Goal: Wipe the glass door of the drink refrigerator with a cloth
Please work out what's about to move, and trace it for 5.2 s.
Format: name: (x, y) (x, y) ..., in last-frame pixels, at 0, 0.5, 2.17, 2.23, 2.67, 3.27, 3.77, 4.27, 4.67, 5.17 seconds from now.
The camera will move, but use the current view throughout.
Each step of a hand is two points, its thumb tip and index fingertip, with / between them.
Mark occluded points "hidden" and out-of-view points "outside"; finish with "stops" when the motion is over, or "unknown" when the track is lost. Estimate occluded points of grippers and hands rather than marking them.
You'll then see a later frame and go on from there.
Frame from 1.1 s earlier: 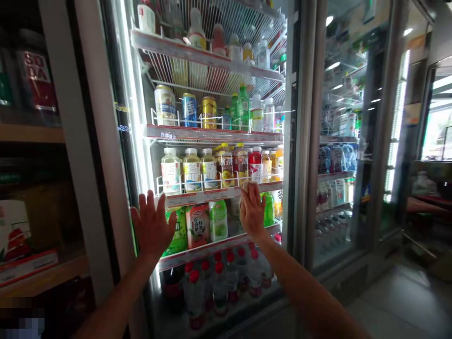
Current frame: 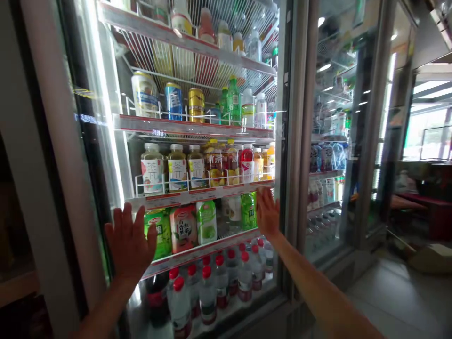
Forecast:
small beige cloth: (263, 193) (268, 186) (181, 212) (205, 197) (268, 163) (255, 178) (256, 170) (220, 204) (238, 194) (224, 184)
right hand: (258, 207)/(256, 193) (258, 204)/(259, 189) (196, 215)/(183, 203) (207, 210)/(195, 197) (253, 184)/(253, 168) (253, 192)/(252, 177) (248, 189)/(249, 173) (229, 209)/(221, 196) (241, 203)/(237, 190) (220, 207)/(215, 193)

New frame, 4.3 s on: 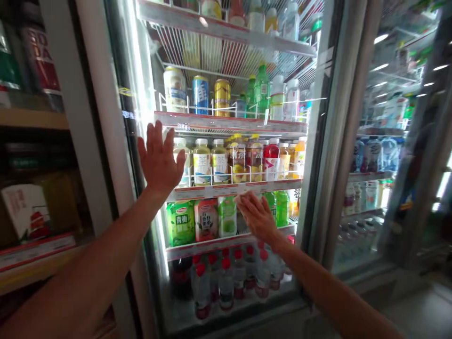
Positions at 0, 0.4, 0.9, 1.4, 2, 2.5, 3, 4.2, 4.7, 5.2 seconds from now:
small beige cloth: (244, 201) (263, 192) (250, 181) (205, 176) (192, 174) (241, 197) (220, 206) (225, 168) (222, 190) (213, 233)
left hand: (186, 152)/(173, 129) (186, 161)/(175, 138) (237, 193)/(248, 179) (211, 179)/(215, 171) (209, 190)/(207, 168) (229, 205)/(245, 194) (213, 215)/(229, 205) (228, 194)/(239, 175) (226, 222)/(237, 207) (204, 232)/(221, 222)
right hand: (253, 207)/(246, 193) (266, 202)/(263, 188) (244, 203)/(240, 189) (277, 192)/(281, 176) stops

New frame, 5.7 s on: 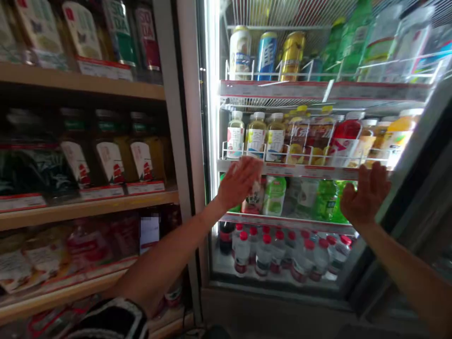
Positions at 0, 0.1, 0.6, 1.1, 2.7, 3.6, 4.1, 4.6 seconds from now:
small beige cloth: (253, 169) (244, 159) (262, 197) (259, 191) (298, 182) (298, 198) (350, 200) (322, 195)
left hand: (253, 191)/(264, 176) (250, 185)/(257, 168) (254, 206)/(267, 194) (257, 205)/(271, 193) (262, 201)/(257, 176) (264, 199)/(258, 175) (262, 199)/(259, 177) (259, 209)/(261, 190)
right hand: (347, 186)/(362, 166) (347, 188)/(363, 167) (345, 195)/(365, 171) (345, 198)/(363, 174) (291, 202)/(287, 187) (298, 214)/(296, 198) (318, 214)/(324, 198) (308, 217)/(314, 196)

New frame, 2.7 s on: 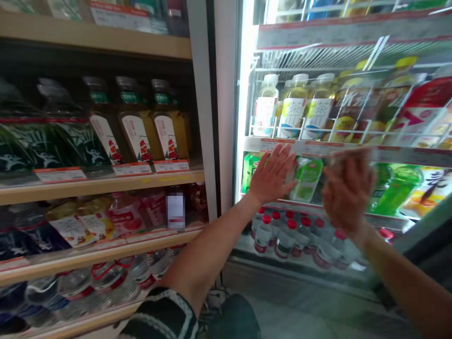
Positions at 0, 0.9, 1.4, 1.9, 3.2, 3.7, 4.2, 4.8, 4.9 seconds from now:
small beige cloth: (350, 162) (342, 182) (421, 186) (380, 179) outside outside (344, 178) (275, 196) (287, 164)
left hand: (297, 183)/(294, 154) (299, 181)/(295, 153) (297, 181)/(296, 156) (291, 192)/(297, 171) (299, 200)/(306, 180) (277, 200)/(288, 183) (259, 200)/(260, 180) (247, 202)/(248, 182) (246, 200)/(245, 180)
right hand: (334, 186)/(332, 168) (338, 200)/(339, 182) (365, 202)/(379, 183) (352, 204)/(368, 180) (418, 204)/(438, 183) (401, 203)/(430, 183) (326, 201)/(333, 179) (280, 213)/(267, 195) (281, 197)/(275, 177)

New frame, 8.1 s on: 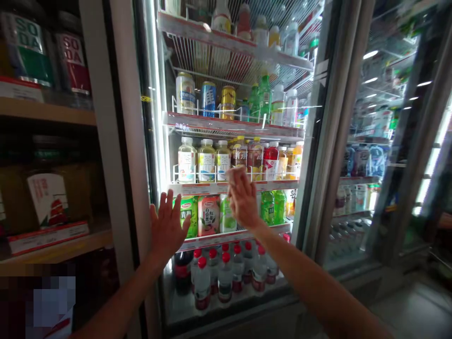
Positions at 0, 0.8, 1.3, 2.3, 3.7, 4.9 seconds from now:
small beige cloth: (236, 177) (186, 168) (228, 188) (300, 177) (232, 224) (243, 213)
left hand: (189, 213)/(180, 193) (160, 209)/(144, 186) (189, 202)/(183, 179) (240, 220)/(243, 201) (204, 235)/(205, 214) (203, 229)/(202, 209)
right hand: (234, 199)/(230, 180) (195, 195)/(180, 179) (236, 198)/(222, 185) (292, 197)/(294, 181) (240, 233)/(227, 220) (250, 230)/(240, 215)

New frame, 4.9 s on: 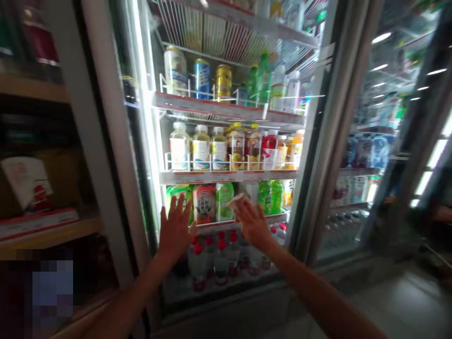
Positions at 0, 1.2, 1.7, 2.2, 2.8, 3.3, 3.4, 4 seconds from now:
small beige cloth: (238, 202) (242, 205) (242, 207) (245, 199) (263, 199) (247, 210) (278, 202) (255, 216)
smartphone with lit screen: (53, 294) (79, 262) (76, 265) (72, 268) (91, 260) stops
left hand: (196, 217)/(194, 197) (96, 263)/(55, 271) unknown
right hand: (245, 219)/(235, 204) (241, 224)/(235, 211) (241, 223)/(235, 208) (240, 215)/(238, 198) (255, 217)/(254, 200) (253, 223)/(248, 207) (266, 218)/(266, 203) (263, 226)/(259, 210)

